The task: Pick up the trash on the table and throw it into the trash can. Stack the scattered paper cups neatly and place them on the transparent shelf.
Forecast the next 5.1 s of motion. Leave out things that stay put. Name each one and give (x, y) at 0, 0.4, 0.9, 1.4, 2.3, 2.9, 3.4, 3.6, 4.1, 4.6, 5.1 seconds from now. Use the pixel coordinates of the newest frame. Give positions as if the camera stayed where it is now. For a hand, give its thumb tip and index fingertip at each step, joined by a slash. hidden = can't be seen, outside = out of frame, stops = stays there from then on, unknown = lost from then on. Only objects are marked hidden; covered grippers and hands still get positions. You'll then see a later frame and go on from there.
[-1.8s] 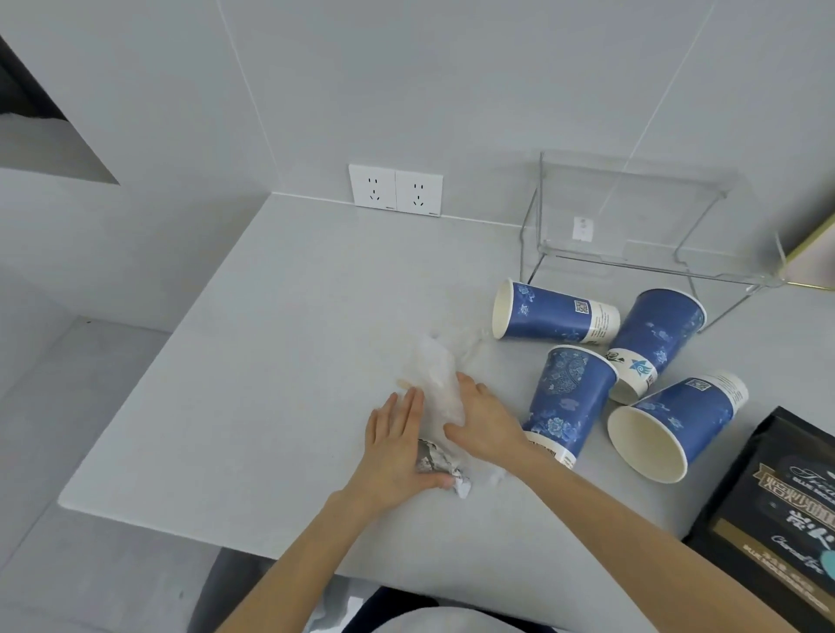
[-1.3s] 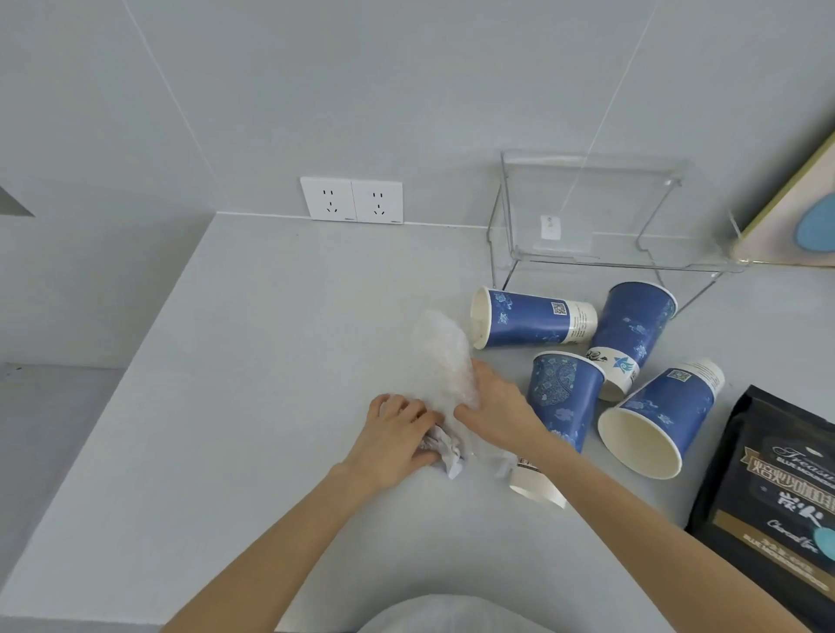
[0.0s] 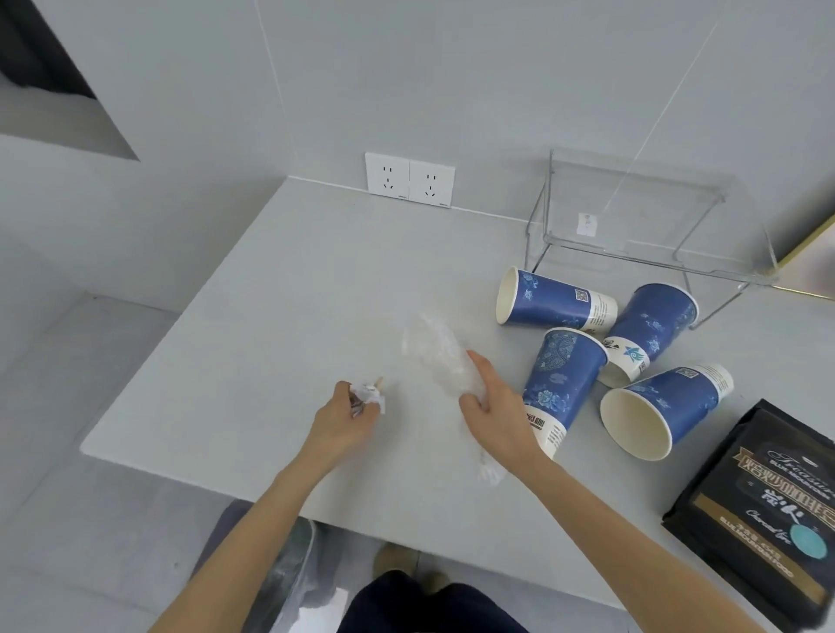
crumpled paper wrapper with stick: (367, 397) (289, 491) outside outside (237, 600) (272, 574) (285, 563) (285, 563) (285, 563) (285, 563) hidden
translucent plastic bag: (453, 376) (412, 437) (232, 565) (112, 621) (265, 570) (257, 563) (257, 577) (257, 577) (257, 577) (257, 577) hidden
left hand: (379, 396)/(370, 399) (302, 501)/(297, 505) outside outside (211, 607)/(211, 601) (241, 581)/(236, 575) (182, 615)/(162, 593) outside/(114, 601) outside (183, 540)/(162, 447) (523, 484)/(491, 396)
right hand: (467, 393)/(463, 348) (399, 452)/(407, 390) (202, 600)/(212, 512) outside/(90, 585) (239, 574)/(253, 551) (256, 572)/(265, 545) (209, 595)/(212, 555) (182, 615)/(181, 565) (79, 631)/(94, 545) (261, 548)/(275, 450) (583, 490)/(592, 407)

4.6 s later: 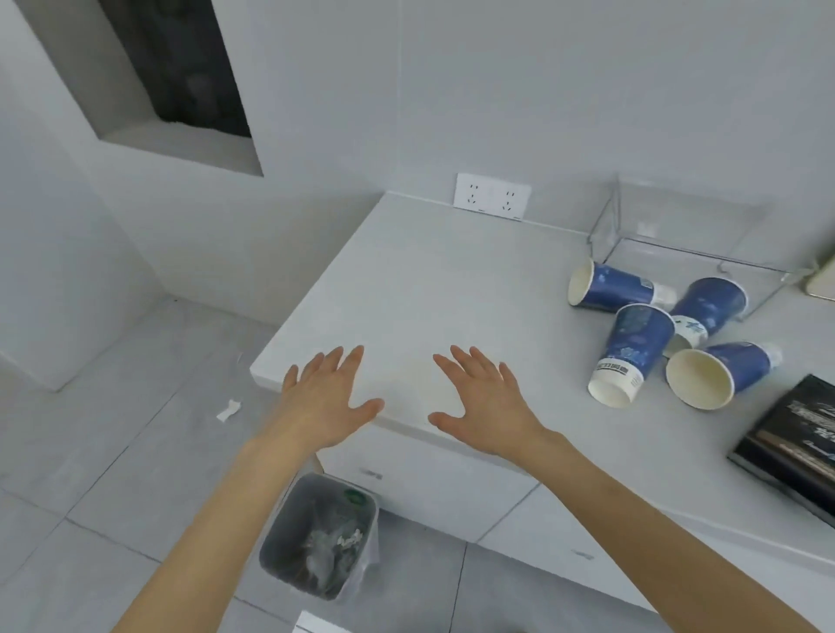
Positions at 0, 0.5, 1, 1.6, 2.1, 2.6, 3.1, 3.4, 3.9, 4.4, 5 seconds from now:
blue paper cup: (631, 352) (631, 352) (631, 352) (641, 357) (652, 317) (656, 314) (665, 329) (667, 326) (688, 292) (723, 159) (673, 147)
blue paper cup: (722, 372) (722, 372) (722, 372) (719, 375) (740, 302) (739, 219) (647, 304) (657, 298) (683, 256) (739, 112) (692, 109)
left hand: (392, 388)/(369, 331) (638, 365)/(607, 311) (676, 346)/(642, 305) (661, 357)/(621, 322) (666, 332)/(632, 286) (669, 330)/(632, 284) (673, 328)/(642, 282) (675, 319)/(640, 274) (689, 276)/(657, 240) (737, 127)/(708, 103) (680, 128)/(658, 108)
right hand: (438, 406)/(443, 344) (676, 390)/(678, 334) (710, 363)/(710, 328) (711, 350)/(702, 339) (784, 246)/(768, 266) (789, 162)/(760, 171) (684, 270)/(666, 284) (694, 265)/(670, 278) (707, 281)/(696, 257) (745, 144)/(746, 126) (689, 142)/(692, 126)

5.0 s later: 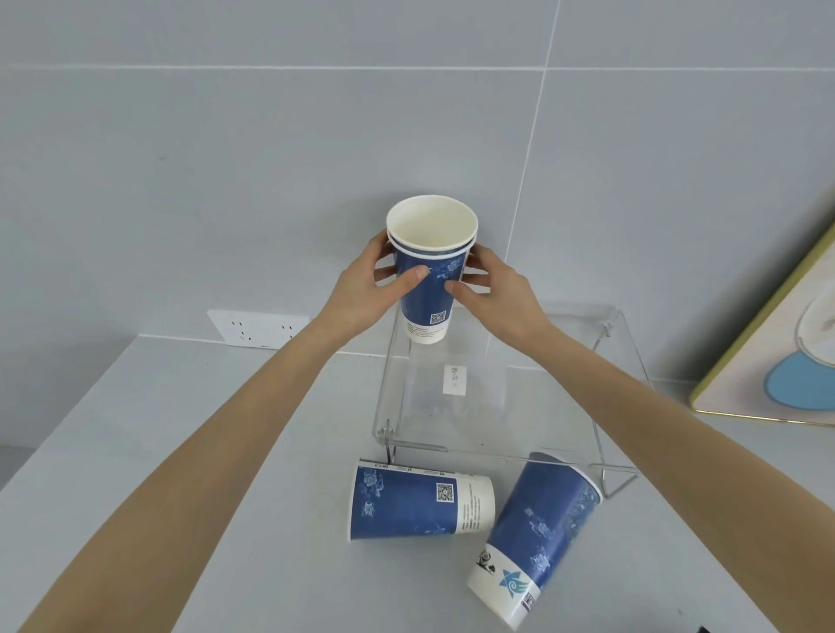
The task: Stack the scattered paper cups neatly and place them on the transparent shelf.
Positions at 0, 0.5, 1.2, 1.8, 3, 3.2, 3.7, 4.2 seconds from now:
blue paper cup: (417, 502) (417, 502) (417, 502) (417, 524) (386, 621) (390, 632) outside (412, 601)
blue paper cup: (535, 535) (535, 535) (535, 535) (519, 548) (413, 569) (385, 590) (390, 602) (412, 541)
left hand: (424, 263)/(400, 226) (396, 334)/(370, 276) (363, 523)/(338, 458) (363, 531)/(353, 554) (384, 586)/(346, 491) (393, 605)/(353, 503) (399, 629)/(357, 519) (414, 563)/(362, 462)
right hand: (448, 279)/(459, 243) (464, 334)/(474, 279) (541, 533)/(539, 471) (557, 517)/(569, 469) (484, 515)/(451, 489) (433, 594)/(414, 574) outside/(401, 550) (437, 571)/(460, 468)

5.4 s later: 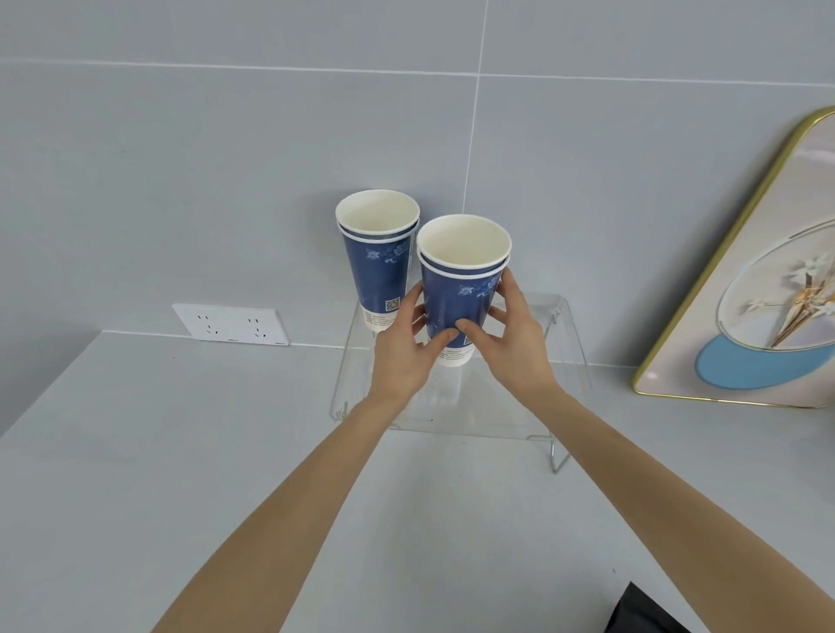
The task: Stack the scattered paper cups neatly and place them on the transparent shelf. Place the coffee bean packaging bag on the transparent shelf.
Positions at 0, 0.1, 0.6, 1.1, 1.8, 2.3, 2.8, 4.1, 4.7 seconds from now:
blue paper cup: (459, 304) (461, 292) (461, 275) (455, 270) stops
blue paper cup: (463, 251) (465, 238) (465, 223) stops
black coffee bean bag: (642, 613) (642, 613) (642, 613) (642, 613) (642, 613) outside outside (462, 514) (552, 329)
left hand: (455, 322)/(422, 278) (456, 312)/(426, 269) (461, 303)/(430, 273) (459, 404)/(446, 354) outside/(567, 616) outside outside/(519, 563) (426, 571)/(410, 520) (492, 360)/(474, 328)
right hand: (459, 314)/(499, 259) (461, 303)/(499, 249) (463, 296)/(499, 244) (519, 409)/(529, 343) (655, 619)/(644, 577) (661, 597)/(636, 579) (572, 542)/(537, 520) (492, 573)/(502, 529) (593, 379)/(588, 358)

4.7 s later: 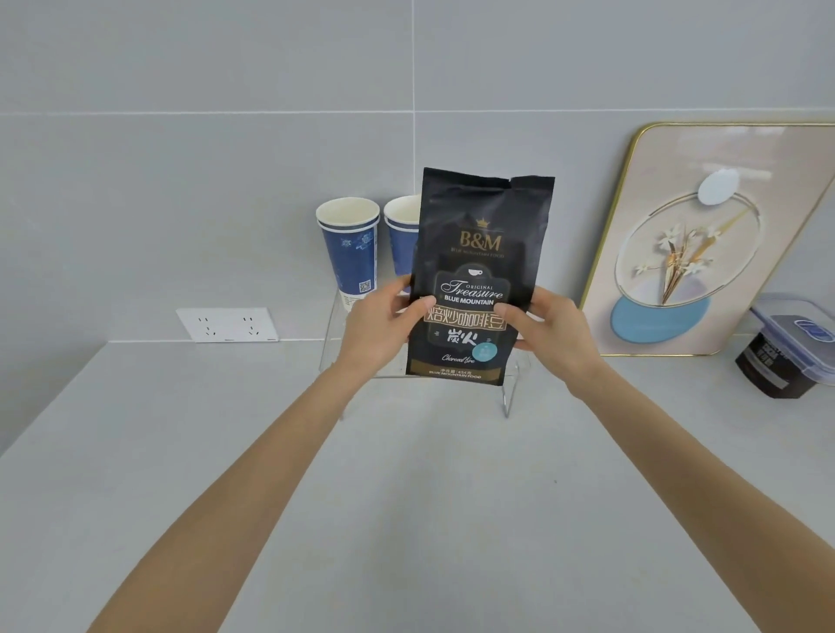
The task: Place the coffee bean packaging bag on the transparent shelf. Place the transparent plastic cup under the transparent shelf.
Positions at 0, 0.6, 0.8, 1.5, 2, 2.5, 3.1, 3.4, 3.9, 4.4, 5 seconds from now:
black coffee bean bag: (475, 277) (486, 239) stops
transparent plastic cup: (388, 344) (388, 344) (388, 344) (388, 344) (388, 344) (388, 344) (388, 344) (391, 355) (405, 405) (390, 437) (389, 439)
left hand: (431, 293)/(420, 279) (455, 256)/(445, 242) (466, 277)/(445, 243) (433, 310)/(423, 272) (370, 413)/(368, 373) (384, 437)/(369, 397) (388, 386)/(344, 361) (388, 388)/(355, 363) (387, 427)/(366, 416) (375, 446)/(348, 431) (390, 460)/(359, 410)
right hand: (497, 299)/(499, 292) (507, 250)/(512, 250) (504, 251)/(511, 250) (481, 300)/(501, 256) (436, 422)/(428, 381) (431, 441)/(432, 400) (419, 384)/(436, 354) (422, 386)/(428, 358) (446, 425)/(458, 388) (437, 467)/(449, 422) (402, 465)/(415, 416)

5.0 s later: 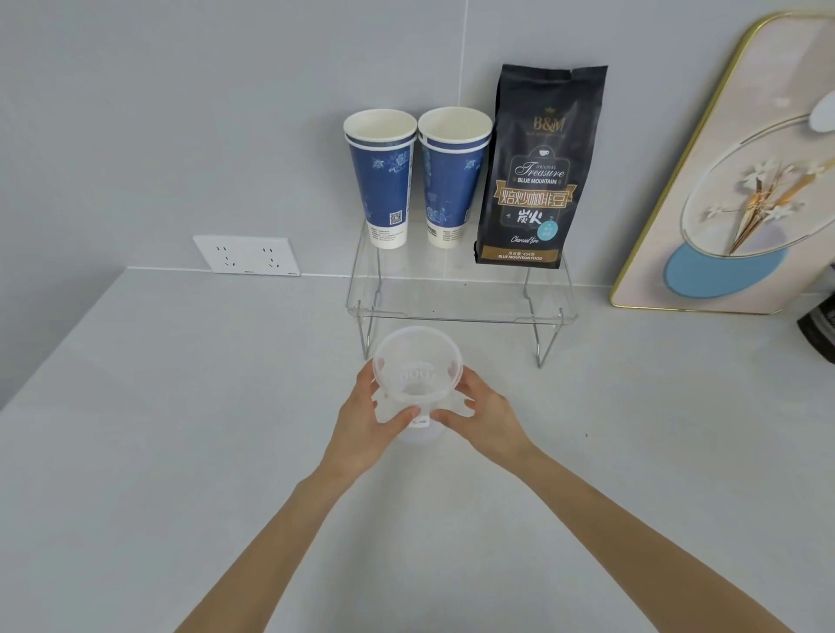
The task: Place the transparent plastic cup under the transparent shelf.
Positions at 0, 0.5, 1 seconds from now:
transparent plastic cup: (419, 384) (411, 297) (386, 225)
left hand: (419, 405)/(386, 351) (397, 298)/(365, 239) (375, 233)/(356, 186)
right hand: (431, 411)/(446, 361) (429, 314)/(451, 264) (396, 248)/(418, 214)

